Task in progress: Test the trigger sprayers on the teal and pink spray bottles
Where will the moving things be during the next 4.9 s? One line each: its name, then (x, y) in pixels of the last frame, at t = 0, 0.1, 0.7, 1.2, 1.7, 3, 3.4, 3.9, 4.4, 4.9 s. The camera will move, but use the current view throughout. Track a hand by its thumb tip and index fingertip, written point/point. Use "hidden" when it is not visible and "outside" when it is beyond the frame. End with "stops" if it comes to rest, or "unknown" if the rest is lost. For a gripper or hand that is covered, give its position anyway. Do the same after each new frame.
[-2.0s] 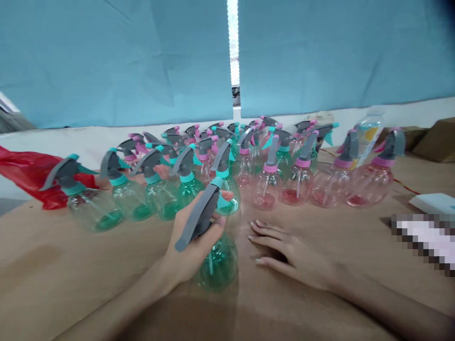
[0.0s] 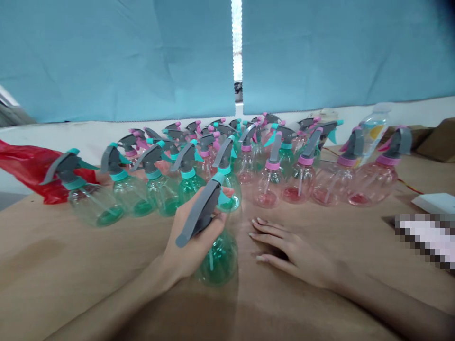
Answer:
teal spray bottle with grey trigger head: (213, 238) (213, 237) (214, 236) (214, 236) (210, 239) (211, 236) (211, 237) (207, 245) (123, 284) (13, 301)
left hand: (222, 215)/(230, 193) (225, 213)/(231, 191) (226, 211)/(233, 192) (225, 211)/(232, 190) (221, 221)/(233, 203) (223, 214)/(226, 202) (226, 213)/(227, 199) (227, 224)/(231, 202) (135, 277)/(136, 229) (35, 309)/(35, 281)

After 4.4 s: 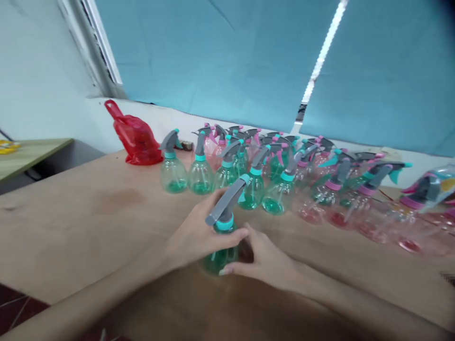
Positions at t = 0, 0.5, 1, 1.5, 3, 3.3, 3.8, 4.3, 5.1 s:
teal spray bottle with grey trigger head: (223, 230) (151, 215) (123, 179) (138, 168) (156, 166) (158, 166) (159, 160) stops
teal spray bottle with grey trigger head: (172, 166) (172, 166) (172, 166) (170, 169) (182, 177) (183, 182) (187, 205) (227, 294) (287, 233)
left hand: (240, 227)/(239, 194) (161, 225)/(156, 208) (132, 182)/(128, 173) (144, 170)/(138, 161) (160, 177)/(151, 163) (161, 176)/(153, 162) (151, 200)/(149, 185) (267, 268)/(264, 220) (307, 221)/(317, 204)
right hand: (223, 273)/(228, 236) (163, 257)/(173, 214) (162, 179)/(173, 165) (151, 169)/(168, 161) (171, 180)/(179, 168) (173, 185)/(183, 172) (176, 214)/(186, 196) outside/(220, 290) (300, 271)/(290, 228)

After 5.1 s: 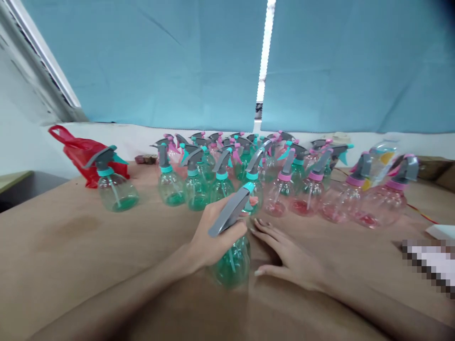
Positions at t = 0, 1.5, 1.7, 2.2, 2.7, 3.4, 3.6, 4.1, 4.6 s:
teal spray bottle with grey trigger head: (231, 240) (235, 235) (235, 236) (235, 235) (234, 234) (231, 234) (231, 230) (234, 225) (234, 224)
left hand: (242, 225)/(254, 204) (248, 218)/(259, 201) (248, 218)/(258, 201) (250, 216)/(259, 200) (250, 218)/(259, 201) (242, 221)/(247, 219) (242, 213)/(248, 201) (245, 211)/(252, 196) (245, 211)/(253, 197)

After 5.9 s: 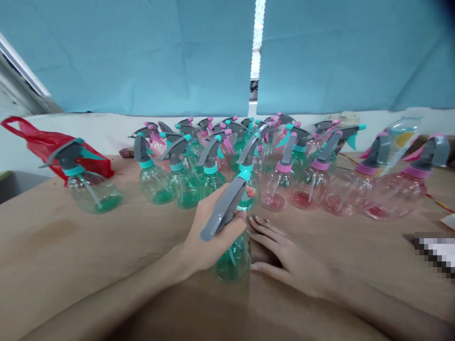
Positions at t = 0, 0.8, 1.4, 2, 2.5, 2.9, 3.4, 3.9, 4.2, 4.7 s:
teal spray bottle with grey trigger head: (230, 230) (230, 228) (224, 228) (226, 226) (227, 229) (226, 235) (223, 239) stops
left hand: (242, 217)/(254, 195) (244, 216)/(255, 196) (240, 216)/(246, 196) (252, 224)/(247, 185) (259, 227)/(248, 192) (248, 219)/(248, 198) (235, 225)/(244, 210) unknown

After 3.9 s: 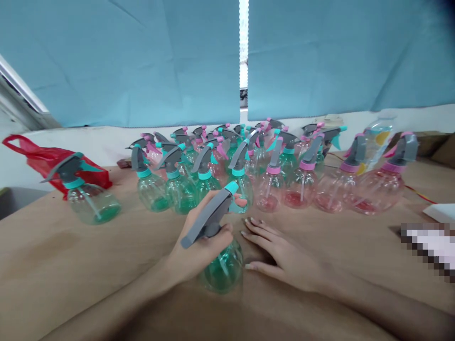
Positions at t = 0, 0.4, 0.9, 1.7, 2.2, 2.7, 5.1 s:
teal spray bottle with grey trigger head: (219, 241) (221, 241) (220, 240) (218, 242) (217, 243) hidden (116, 200)
right hand: (252, 270)/(243, 232) (251, 269)/(242, 233) (252, 269)/(242, 232) (253, 269)/(242, 232) (253, 269)/(242, 234) (252, 279)/(242, 235) (139, 187)/(145, 178)

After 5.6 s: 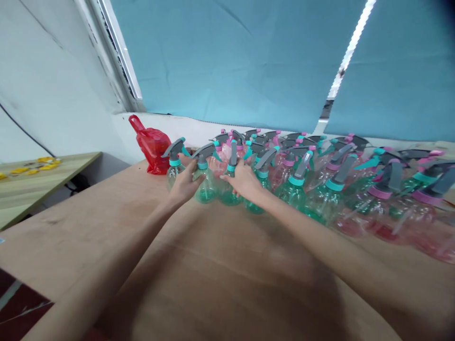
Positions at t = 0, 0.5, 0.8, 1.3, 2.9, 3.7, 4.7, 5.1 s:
teal spray bottle with grey trigger head: (231, 177) (227, 187) (228, 215) (283, 286) hidden (348, 252) (349, 253) (334, 239)
left hand: (205, 175)/(202, 160) (200, 188)/(194, 170) (222, 212)/(213, 186) (316, 264)/(314, 231) unknown
right hand: (222, 176)/(232, 165) (217, 186)/(231, 175) (216, 216)/(230, 197) (260, 323)/(263, 270) (350, 301)/(329, 244) (349, 296)/(329, 245) (349, 296)/(329, 245) (350, 292)/(330, 245)

